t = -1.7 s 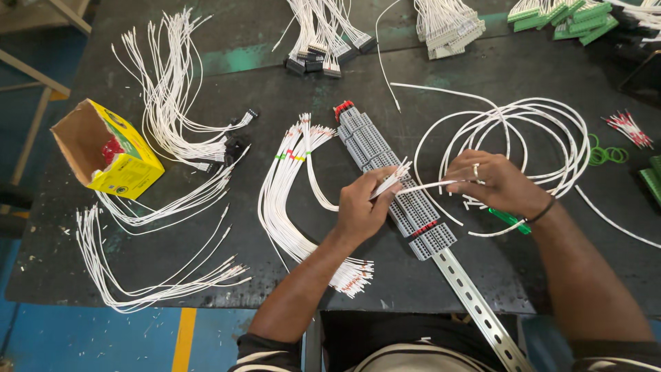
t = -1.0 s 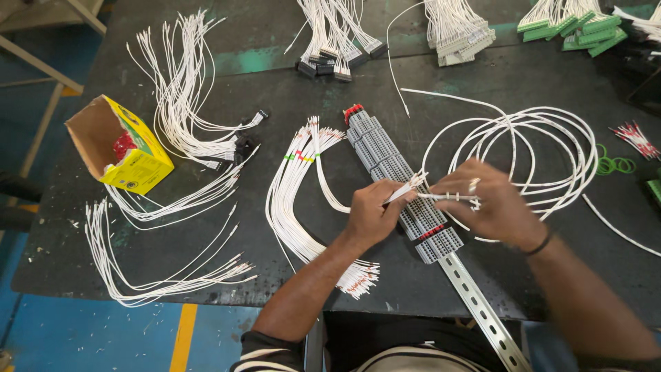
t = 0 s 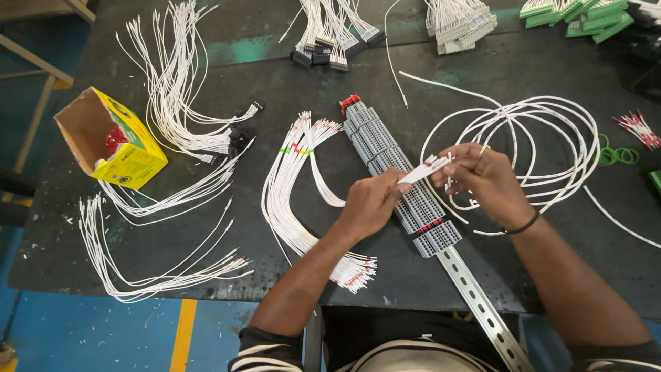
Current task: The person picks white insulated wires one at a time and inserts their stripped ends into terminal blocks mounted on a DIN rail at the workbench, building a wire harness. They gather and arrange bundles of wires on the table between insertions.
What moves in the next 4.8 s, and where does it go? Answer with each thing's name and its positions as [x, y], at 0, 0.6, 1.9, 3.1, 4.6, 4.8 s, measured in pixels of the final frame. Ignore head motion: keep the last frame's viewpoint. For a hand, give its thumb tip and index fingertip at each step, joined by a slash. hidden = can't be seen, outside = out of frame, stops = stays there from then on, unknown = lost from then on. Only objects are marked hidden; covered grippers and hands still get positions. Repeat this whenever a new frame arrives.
left hand: [407, 184]/[405, 181] [427, 216]/[419, 210] [407, 186]/[409, 192] [405, 186]/[405, 189] [409, 190]/[408, 189] [403, 183]/[405, 184]
right hand: [449, 168]/[441, 160] [437, 183]/[429, 182] [472, 163]/[469, 160] [458, 165]/[453, 153] [439, 184]/[450, 156] [431, 193]/[439, 169]

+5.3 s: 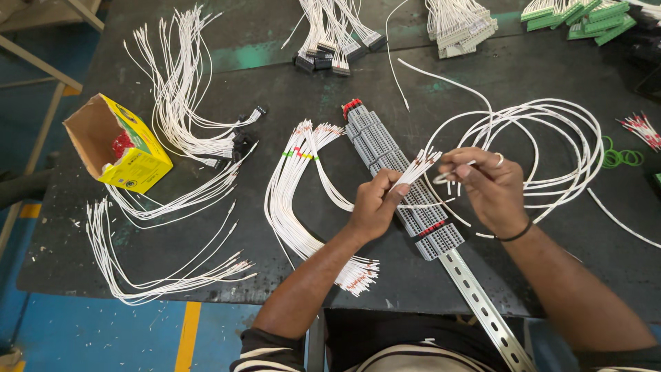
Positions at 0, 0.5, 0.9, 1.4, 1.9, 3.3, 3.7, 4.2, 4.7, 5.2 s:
left hand: [405, 184]/[404, 183] [409, 187]/[407, 185] [412, 194]/[411, 189] [413, 195]/[411, 189] [410, 191]/[403, 191] [411, 190]/[406, 187] [414, 194]/[408, 192] [408, 188]/[402, 191] [410, 190]/[405, 191] [414, 192]/[405, 193]
right hand: [462, 168]/[457, 156] [471, 171]/[475, 173] [470, 169]/[464, 164] [466, 170]/[458, 166] [457, 176]/[449, 173] [472, 166]/[466, 158] [464, 173]/[472, 158] [432, 206]/[430, 196] [465, 167]/[457, 153] [473, 169]/[471, 165]

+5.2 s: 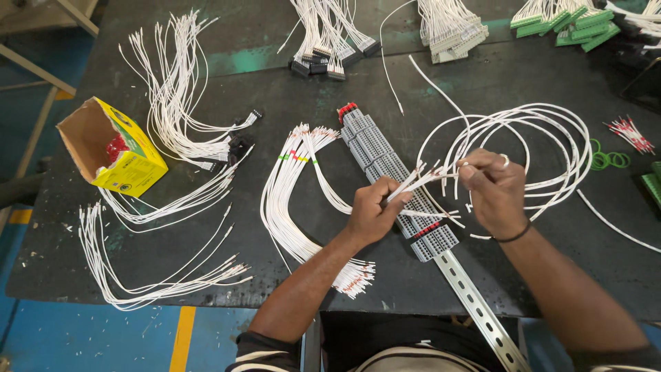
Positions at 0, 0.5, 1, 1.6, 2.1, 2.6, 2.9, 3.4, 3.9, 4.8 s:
right hand: [466, 172]/[464, 168] [464, 174]/[461, 168] [463, 172]/[462, 166] [461, 174]/[454, 170] [422, 202]/[420, 196] [456, 171]/[449, 160] [453, 175]/[453, 171] [464, 172]/[470, 154] [431, 195]/[435, 178] [447, 185]/[438, 157]

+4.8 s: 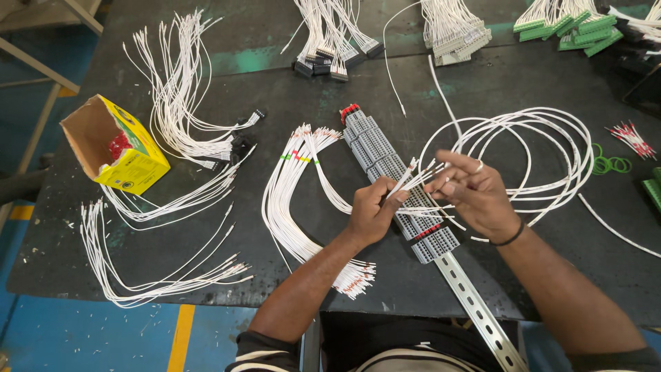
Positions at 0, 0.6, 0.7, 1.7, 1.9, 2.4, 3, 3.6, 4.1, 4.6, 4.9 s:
right hand: [449, 187]/[440, 159] [458, 180]/[456, 180] [465, 173]/[464, 169] [424, 202]/[420, 198] [438, 191]/[433, 177] [450, 179]/[444, 171] [464, 174]/[469, 162] [465, 176]/[475, 166] [439, 194]/[447, 181] [436, 199]/[429, 186] [458, 172]/[446, 159]

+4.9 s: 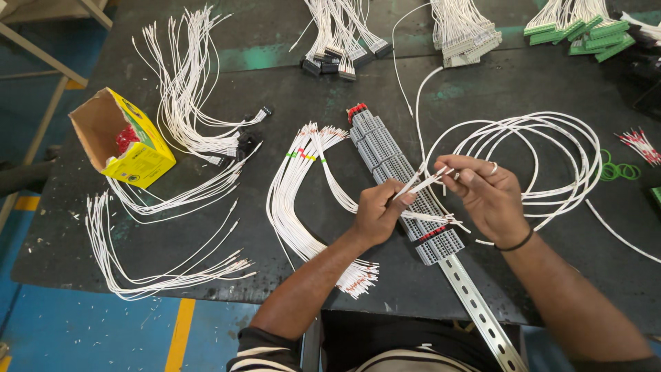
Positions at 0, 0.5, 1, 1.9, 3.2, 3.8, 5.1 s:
right hand: [465, 174]/[453, 160] [455, 181]/[453, 176] [474, 180]/[470, 173] [428, 210]/[425, 201] [467, 178]/[467, 171] [470, 181]/[481, 168] [436, 213]/[428, 212]

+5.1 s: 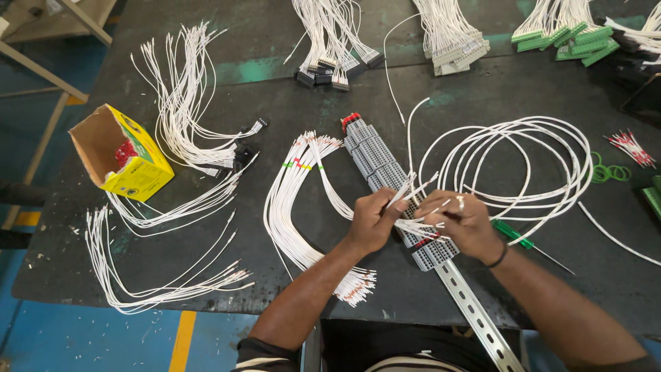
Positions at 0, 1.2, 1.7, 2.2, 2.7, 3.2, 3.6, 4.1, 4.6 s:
right hand: [430, 218]/[423, 217] [461, 174]/[455, 172] [467, 181]/[460, 177] [461, 188]/[454, 182] [424, 212]/[423, 210] [427, 213]/[423, 208] [462, 192]/[452, 179] [466, 185]/[462, 179] [461, 187]/[470, 170]

